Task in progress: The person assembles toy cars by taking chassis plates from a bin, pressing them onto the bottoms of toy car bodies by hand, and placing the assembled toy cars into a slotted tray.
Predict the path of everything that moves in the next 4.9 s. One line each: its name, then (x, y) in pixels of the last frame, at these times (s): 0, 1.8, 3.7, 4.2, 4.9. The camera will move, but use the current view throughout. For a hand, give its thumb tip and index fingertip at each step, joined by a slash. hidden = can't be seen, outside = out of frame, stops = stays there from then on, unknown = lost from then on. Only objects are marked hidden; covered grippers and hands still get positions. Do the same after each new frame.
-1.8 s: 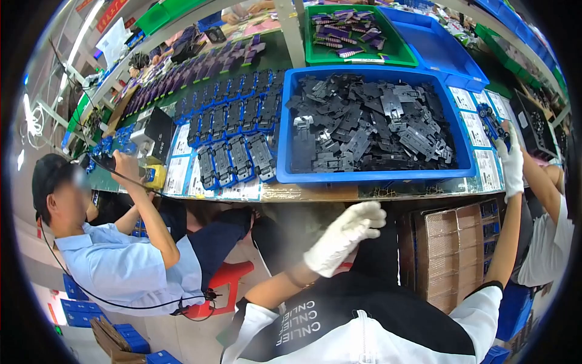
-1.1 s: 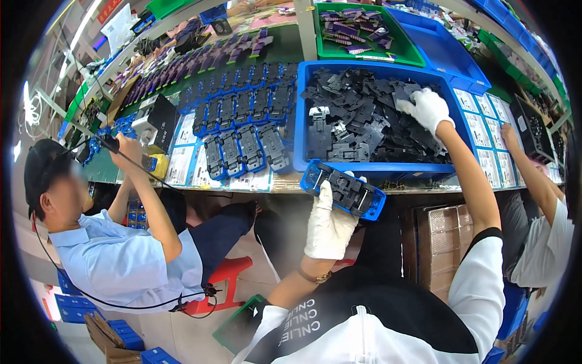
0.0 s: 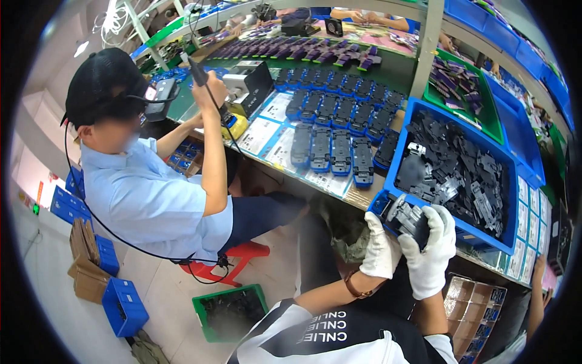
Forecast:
blue toy car body: (400, 218) (227, 141) (281, 138) stops
black chassis plate: (406, 219) (228, 140) (281, 136) stops
left hand: (364, 213)/(403, 200) (258, 138)/(255, 130) (328, 191)/(330, 182) (326, 210)/(329, 202) (427, 225)/(438, 214)
right hand: (400, 236)/(428, 210) (472, 258)/(473, 252) (504, 180)/(506, 169) (508, 177)/(512, 167) (444, 260)/(456, 212)

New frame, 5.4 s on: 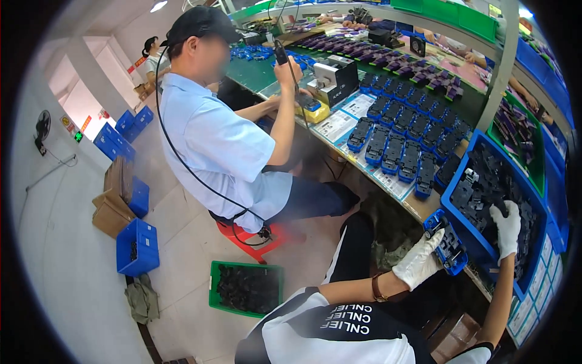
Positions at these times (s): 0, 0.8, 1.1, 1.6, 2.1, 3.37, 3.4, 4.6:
blue toy car body: (446, 241) (434, 239) (436, 242) (436, 241) (428, 232) (377, 197) (363, 186) (346, 117)
black chassis plate: hidden (508, 216) (510, 221) (509, 221) (432, 232) (376, 194) (362, 184) (347, 117)
left hand: (439, 231)/(446, 223) (419, 221)/(434, 219) (421, 225)/(435, 221) (405, 218)/(435, 219) (407, 228)/(431, 225) (376, 193)/(372, 181) (363, 180)/(356, 168) (343, 115)/(340, 108)
right hand: (497, 208)/(501, 203) (501, 243)/(510, 229) (500, 247)/(509, 239) (496, 247)/(506, 227) (423, 249)/(433, 226) (434, 258)/(440, 243) (438, 262)/(443, 248) (518, 281)/(529, 272)

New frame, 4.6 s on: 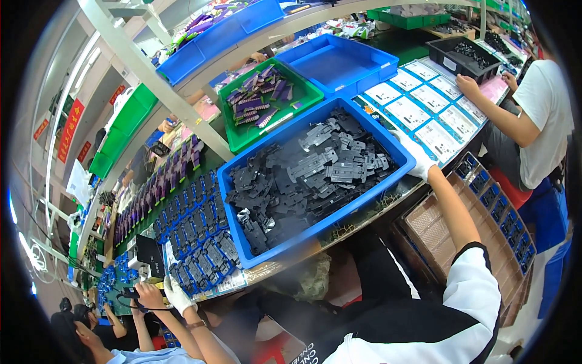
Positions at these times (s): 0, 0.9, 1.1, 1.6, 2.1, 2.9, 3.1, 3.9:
blue toy car body: (382, 124) (398, 131) (414, 118) (305, 268) (283, 290) (287, 294) (287, 293) (279, 288)
black chassis plate: hidden hidden hidden (291, 182) (288, 182) (310, 177) (309, 172) (259, 301)
left hand: (172, 279)/(167, 276) (233, 275)/(233, 264) (264, 281)/(268, 268) (278, 272)/(305, 249) (250, 297)/(275, 275) (253, 300)/(278, 278) (253, 299)/(280, 276) (259, 302)/(276, 269)
right hand: (392, 154)/(389, 134) (411, 148)/(408, 142) (430, 141)/(427, 133) (348, 276)/(341, 273) (311, 188)/(295, 186) (337, 181)/(315, 165) (335, 170)/(313, 163) (292, 299)/(273, 283)

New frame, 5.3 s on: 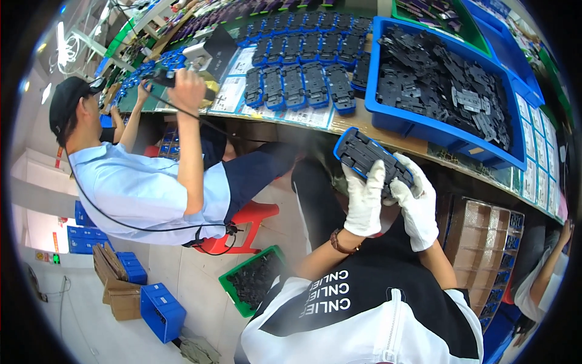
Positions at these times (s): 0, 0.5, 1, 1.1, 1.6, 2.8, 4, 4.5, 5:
blue toy car body: (373, 162) (245, 113) (224, 88) (244, 85) hidden (240, 91) stops
black chassis plate: (373, 161) (245, 111) (224, 87) (245, 84) hidden (240, 89) stops
blue toy car body: hidden hidden hidden (555, 174) (555, 174) (472, 162) (400, 155) (385, 151) (388, 154)
black chassis plate: hidden hidden hidden hidden hidden hidden (432, 134) (385, 149) (388, 153)
left hand: (377, 166)/(358, 146) (248, 113)/(231, 105) (233, 92)/(227, 88) (227, 91)/(219, 90) (403, 87)/(396, 67) (439, 137)/(463, 133) (340, 150)/(387, 127) (339, 161)/(383, 131) (383, 147)/(375, 125)
right hand: (393, 186)/(397, 158) (420, 201)/(421, 190) (433, 205)/(436, 195) (448, 205)/(454, 194) (505, 192)/(514, 189) (472, 195)/(494, 146) (441, 150)/(438, 115) (392, 172)/(389, 141) (444, 158)/(439, 137)

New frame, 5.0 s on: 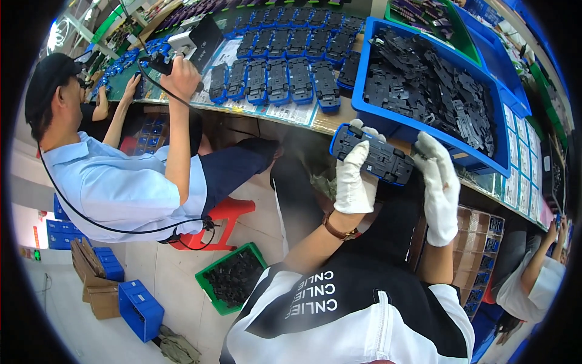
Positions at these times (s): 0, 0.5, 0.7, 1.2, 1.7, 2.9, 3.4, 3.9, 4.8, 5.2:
blue toy car body: (372, 155) (377, 161) (381, 165) (377, 164) (324, 138) (236, 40) (231, 47) stops
black chassis plate: (372, 154) (377, 160) (381, 165) (377, 163) (322, 137) (235, 40) (231, 46) stops
blue toy car body: hidden hidden hidden (521, 165) (521, 165) (521, 165) (513, 161) (515, 152) (408, 169) (414, 175)
black chassis plate: hidden hidden hidden hidden hidden hidden hidden hidden (497, 104) (431, 146)
left hand: (367, 147)/(358, 124) (372, 147)/(369, 132) (378, 150)/(377, 134) (376, 156)/(370, 140) (314, 133)/(313, 123) (238, 38)/(228, 36) (393, 119)/(399, 118) (448, 175)/(451, 156) (377, 148)/(400, 142) (374, 145)/(403, 139)
right hand: (429, 160)/(423, 139) (404, 177)/(398, 157) (409, 180)/(404, 159) (396, 189)/(401, 163) (396, 190)/(405, 162) (416, 206)/(417, 194) (506, 170)/(522, 166) (507, 174)/(526, 149) (492, 112)/(492, 113) (425, 154)/(424, 151)

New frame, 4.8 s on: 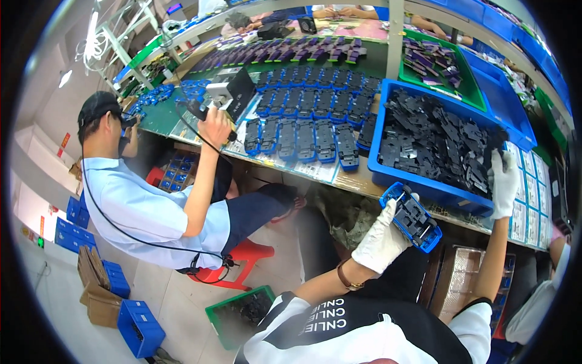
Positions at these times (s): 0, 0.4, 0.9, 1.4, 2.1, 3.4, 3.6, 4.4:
blue toy car body: (411, 217) (415, 222) (404, 224) (397, 216) (391, 222) (376, 213) (324, 174) (241, 104)
black chassis plate: (497, 146) (436, 195) (421, 203) (396, 213) (389, 222) (377, 212) (323, 173) (241, 103)
left hand: (386, 200)/(407, 194) (383, 199)/(409, 191) (368, 201)/(398, 195) (358, 204)/(391, 193) (383, 214)/(379, 197) (376, 211)/(367, 196) (316, 169)/(312, 162) (242, 111)/(240, 112)
right hand: (493, 155)/(493, 155) (430, 203)/(429, 200) (424, 221)/(426, 198) (400, 240)/(413, 217) (403, 241)/(410, 215) (401, 230)/(402, 214) (401, 236)/(405, 211) (410, 240)/(410, 230)

